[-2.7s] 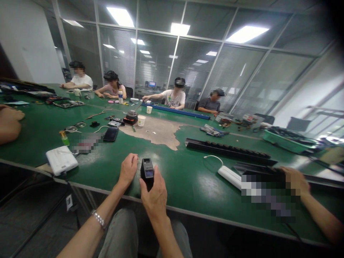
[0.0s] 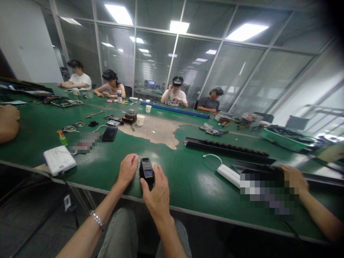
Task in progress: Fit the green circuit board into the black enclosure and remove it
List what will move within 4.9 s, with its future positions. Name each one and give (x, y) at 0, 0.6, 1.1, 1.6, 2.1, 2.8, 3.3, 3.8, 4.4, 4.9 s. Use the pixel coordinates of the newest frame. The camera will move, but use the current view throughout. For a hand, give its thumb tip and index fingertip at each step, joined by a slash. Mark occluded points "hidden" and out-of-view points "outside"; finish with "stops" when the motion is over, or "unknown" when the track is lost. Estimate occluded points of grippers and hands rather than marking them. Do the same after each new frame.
black plastic enclosure: (147, 172) (147, 170) (162, 170) (162, 173) (161, 164) (145, 173) (147, 173) (165, 168) (164, 174) (163, 167)
right hand: (145, 180)/(155, 165) (145, 176)/(152, 165) (162, 175)/(169, 165) (161, 180)/(169, 167) (158, 171)/(166, 161) (145, 179)/(152, 166) (145, 180)/(152, 167) (163, 175)/(171, 163) (162, 179)/(172, 166) (164, 174)/(170, 164)

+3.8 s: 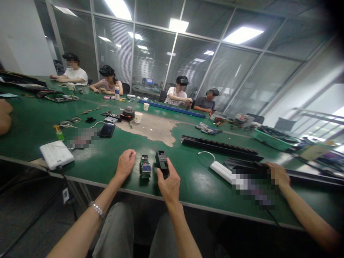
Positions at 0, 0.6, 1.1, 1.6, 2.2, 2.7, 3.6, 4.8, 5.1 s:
black plastic enclosure: (162, 163) (161, 168) (161, 161) (145, 162) (144, 166) (162, 156) (161, 166) (144, 166) (145, 166)
right hand: (161, 169)/(168, 158) (159, 173)/(169, 161) (161, 168)/(167, 159) (144, 166)/(149, 156) (141, 175)/(150, 161) (161, 163)/(166, 152) (160, 172)/(166, 161) (144, 175)/(149, 163) (143, 174)/(152, 159)

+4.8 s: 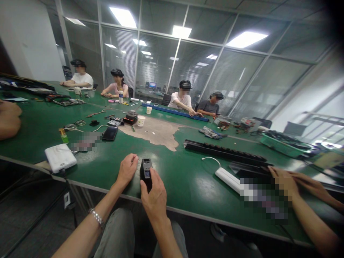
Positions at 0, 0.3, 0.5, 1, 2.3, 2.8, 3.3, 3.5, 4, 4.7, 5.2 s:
black plastic enclosure: (146, 173) (147, 172) (146, 172) (163, 168) (159, 166) (147, 167) (146, 173) (145, 172) (162, 169) (161, 173) (160, 173)
right hand: (145, 182)/(151, 169) (145, 181)/(154, 166) (146, 176)/(149, 165) (165, 173)/(169, 163) (158, 174)/(165, 164) (145, 173)/(150, 162) (144, 182)/(152, 169) (142, 179)/(150, 167) (160, 174)/(167, 165) (161, 179)/(168, 168) (160, 178)/(166, 168)

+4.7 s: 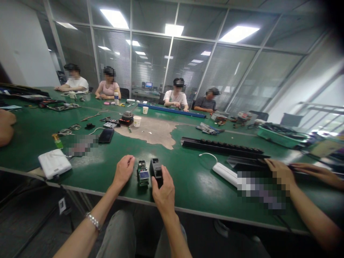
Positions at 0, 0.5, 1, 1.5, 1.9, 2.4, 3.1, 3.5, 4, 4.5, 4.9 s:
black plastic enclosure: (156, 171) (155, 171) (143, 166) (139, 171) (140, 173) (151, 161) (155, 171) (158, 171) (142, 167) (139, 174) (140, 174)
right hand: (156, 178)/(162, 166) (155, 177)/(161, 166) (143, 170)/(149, 161) (139, 178)/(144, 166) (137, 182)/(147, 167) (151, 170)/(157, 158) (155, 179)/(162, 166) (158, 176)/(163, 166) (141, 174)/(147, 162) (139, 183)/(145, 168) (140, 182)/(144, 167)

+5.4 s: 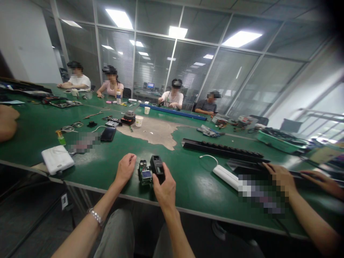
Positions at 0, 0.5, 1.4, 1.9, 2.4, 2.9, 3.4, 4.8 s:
black plastic enclosure: (157, 168) (156, 171) (141, 169) (141, 174) (143, 168) (160, 170) (159, 172) (141, 172)
right hand: (157, 174)/(164, 162) (157, 178)/(164, 165) (140, 174)/(147, 162) (139, 181)/(148, 166) (140, 175)/(147, 162) (159, 177)/(164, 166) (158, 178)/(164, 167) (138, 179)/(148, 165)

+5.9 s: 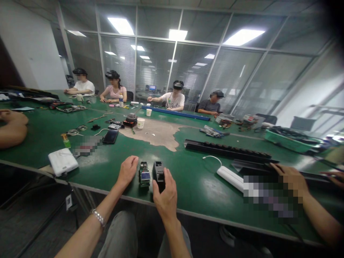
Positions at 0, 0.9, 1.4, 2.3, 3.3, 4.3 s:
black plastic enclosure: (159, 174) (146, 168) (142, 171) (144, 172) (159, 173) (142, 172)
right hand: (158, 181)/(165, 168) (144, 171)/(151, 161) (140, 176)/(147, 165) (142, 180)/(149, 167) (158, 180)/(165, 167) (142, 179)/(146, 166)

